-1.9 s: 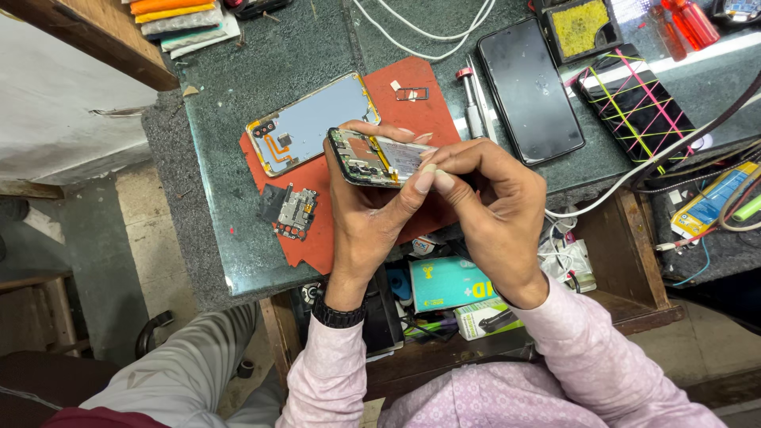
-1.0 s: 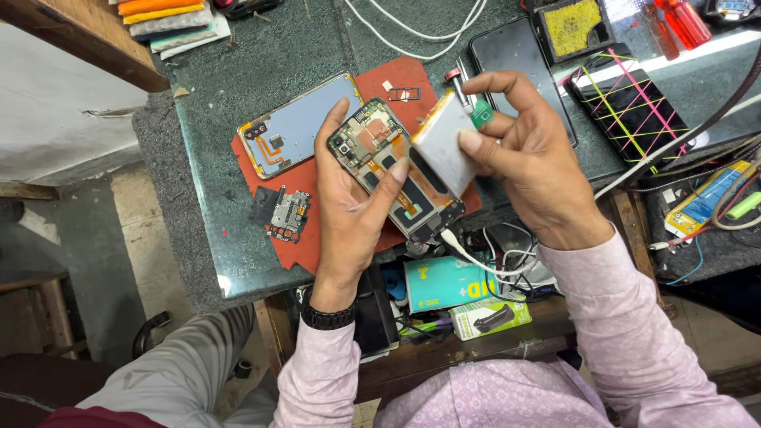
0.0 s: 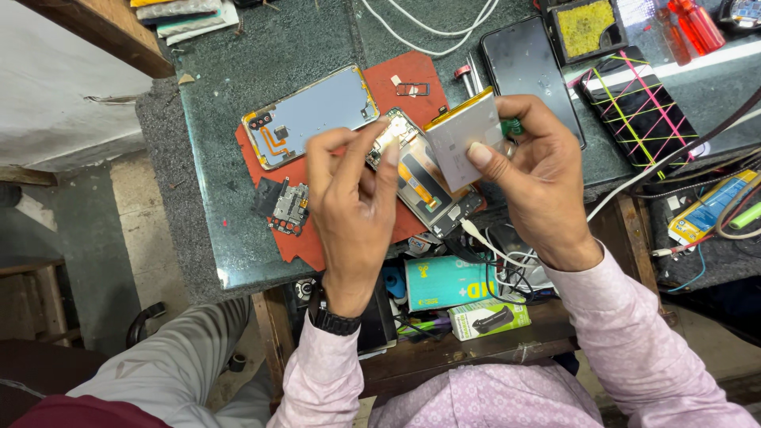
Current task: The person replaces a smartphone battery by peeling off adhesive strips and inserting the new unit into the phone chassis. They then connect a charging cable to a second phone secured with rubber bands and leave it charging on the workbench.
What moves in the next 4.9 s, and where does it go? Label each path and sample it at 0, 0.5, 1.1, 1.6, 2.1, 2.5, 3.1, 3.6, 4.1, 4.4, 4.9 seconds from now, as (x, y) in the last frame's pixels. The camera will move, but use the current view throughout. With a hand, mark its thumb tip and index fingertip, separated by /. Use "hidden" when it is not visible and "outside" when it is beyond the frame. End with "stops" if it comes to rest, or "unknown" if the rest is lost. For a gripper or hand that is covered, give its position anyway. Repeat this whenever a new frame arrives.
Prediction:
silver phone battery with yellow edges: (467, 140) (443, 162) (443, 170) (456, 171) (462, 166) (459, 174) (471, 175) (468, 177) stops
left hand: (395, 149)/(381, 121) (435, 171)/(415, 173) (433, 183)/(418, 191) (422, 181)/(410, 152) (420, 181)/(411, 161) (425, 186)/(420, 167) (436, 197)/(435, 175) (431, 192)/(426, 177) (435, 197)/(445, 174) (434, 199)/(436, 177) (434, 187)/(429, 171)
right hand: (471, 148)/(481, 110) (448, 169)/(466, 151) (455, 181)/(469, 159) (493, 169)/(486, 169) (492, 176)/(479, 169) (492, 166)/(489, 155) (488, 163)/(487, 153) (490, 167)/(485, 162) (483, 172)/(479, 163) stops

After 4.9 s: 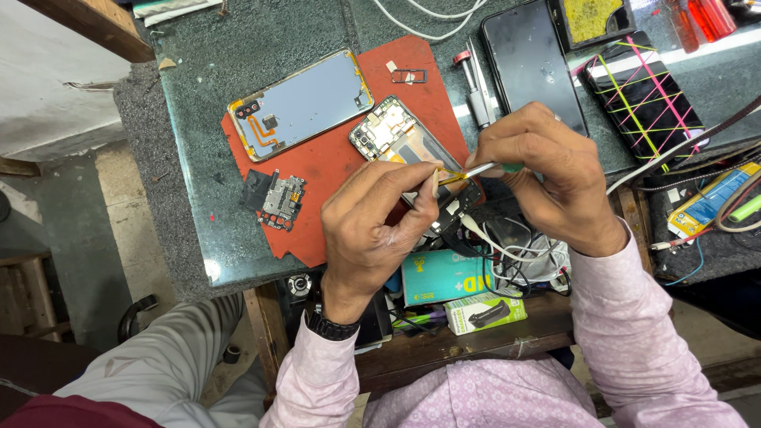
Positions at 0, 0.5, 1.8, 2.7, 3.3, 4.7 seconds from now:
silver phone battery with yellow edges: (468, 174) (471, 161) (460, 164) (450, 188) hidden (471, 223)
left hand: (435, 182)/(430, 166) (425, 173)/(431, 143) (417, 168)/(408, 129) (434, 191)/(429, 171) (496, 330)/(507, 310) (484, 244)/(467, 214)
right hand: (483, 165)/(479, 159) (487, 158)/(493, 148) (453, 196)/(438, 188) (452, 202)/(463, 185) (483, 391)/(493, 387) (461, 222)/(481, 195)

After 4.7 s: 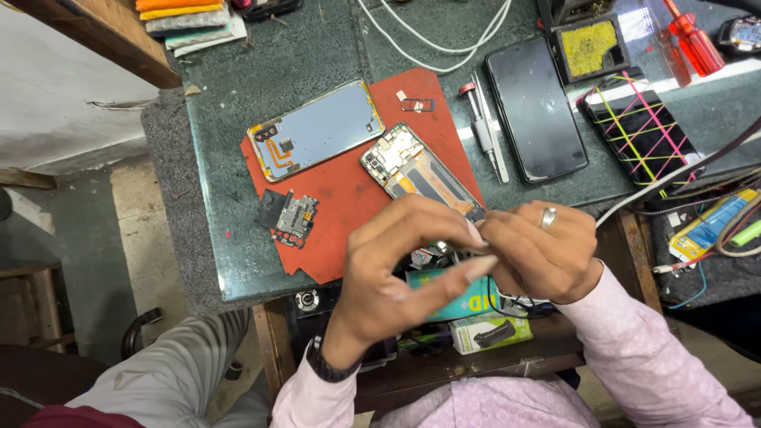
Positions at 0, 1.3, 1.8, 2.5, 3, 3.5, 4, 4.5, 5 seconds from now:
silver phone battery with yellow edges: (478, 247) (454, 228) (453, 234) (444, 184) (436, 175) (427, 196) (423, 211) (419, 195) (423, 226)
left hand: (490, 268)/(474, 239) (422, 219)/(422, 206) (426, 218)/(423, 208) (420, 215)/(398, 187) (419, 215)/(386, 175) (419, 205)/(408, 195) (411, 216)/(411, 220) (408, 215)/(406, 199) (384, 225)/(403, 201)
right hand: (469, 246)/(488, 221) (470, 227)/(465, 213) (465, 233)/(459, 216) (471, 190)/(463, 165) (461, 190)/(458, 155) (446, 197)/(452, 187) (445, 215)/(442, 198) (443, 206)/(450, 191) (468, 225)/(452, 215)

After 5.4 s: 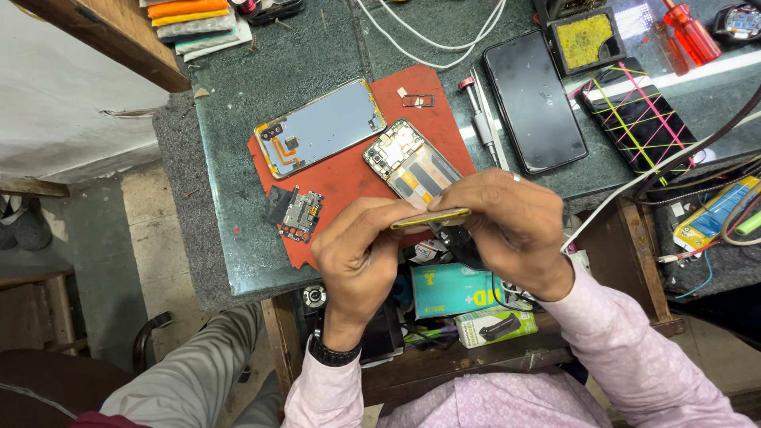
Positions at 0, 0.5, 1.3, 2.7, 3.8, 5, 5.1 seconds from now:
opened smartphone chassis: (422, 176) (422, 176) (414, 184) (411, 188) (408, 188) (440, 182) (439, 182)
silver phone battery with yellow edges: (429, 219) (466, 167) (427, 186) (427, 192) stops
left hand: (393, 222)/(411, 204) (365, 192)/(380, 165) (365, 201)/(378, 176) (372, 200)/(381, 179) (375, 199)/(380, 180) (393, 179)/(394, 154) (392, 180)/(391, 158)
right hand: (463, 206)/(445, 200) (488, 141)/(486, 111) (443, 162)/(436, 142) (457, 212)/(454, 165) (460, 198)/(463, 166) (475, 193)/(474, 154) (469, 199)/(466, 153)

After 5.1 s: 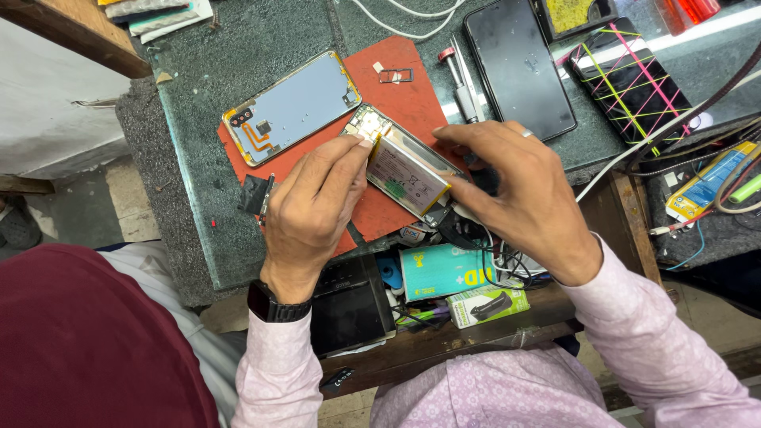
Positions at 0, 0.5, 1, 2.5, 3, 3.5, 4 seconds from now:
opened smartphone chassis: (404, 164) (404, 163) (406, 164) (406, 167) (399, 169) (394, 168) (387, 168)
silver precision screwdriver with red cap: (461, 93) (461, 93) (461, 93) (488, 134) (487, 135) (524, 132) (439, 187)
left hand: (367, 164)/(363, 140) (367, 162)/(363, 143) (360, 169)/(358, 152) (372, 158)/(369, 140) (424, 196)/(405, 160) (422, 203)/(401, 165) (391, 226)/(379, 199)
right hand: (449, 180)/(444, 130) (432, 181)/(423, 132) (488, 125)/(486, 100) (470, 145)/(466, 130) (468, 147)/(467, 132) (520, 133)/(500, 132) (415, 187)/(394, 144)

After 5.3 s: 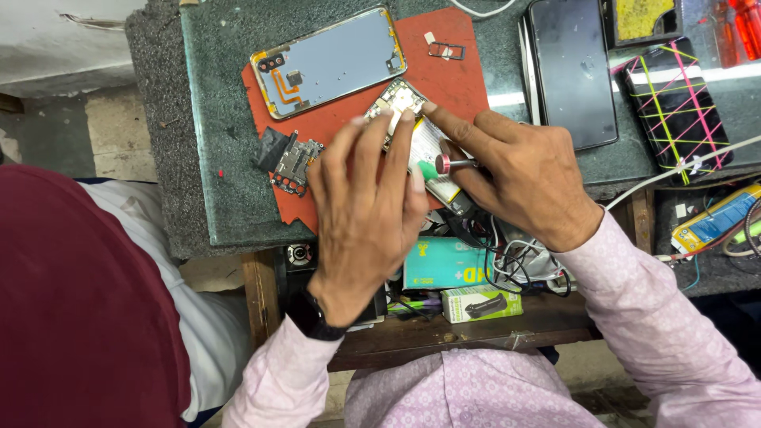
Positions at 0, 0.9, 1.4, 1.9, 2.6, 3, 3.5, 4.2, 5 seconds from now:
silver precision screwdriver with red cap: (464, 164) (464, 165) (468, 163) (469, 159) (546, 141) (524, 105) (509, 112) stops
left hand: (415, 179)/(405, 123) (417, 167)/(410, 116) (422, 163)/(412, 116) (422, 160)/(411, 120) (442, 193)/(414, 134) (436, 239)/(423, 191) (438, 244)/(436, 191) (428, 239)/(442, 187) (429, 254)/(431, 198)
right hand: (452, 167)/(430, 108) (451, 172)/(430, 111) (448, 176)/(432, 111) (446, 173)/(432, 109) (518, 105)/(510, 79) (523, 108)/(526, 64) (516, 122)/(503, 92) (526, 121)/(509, 99) (534, 135)/(529, 127)

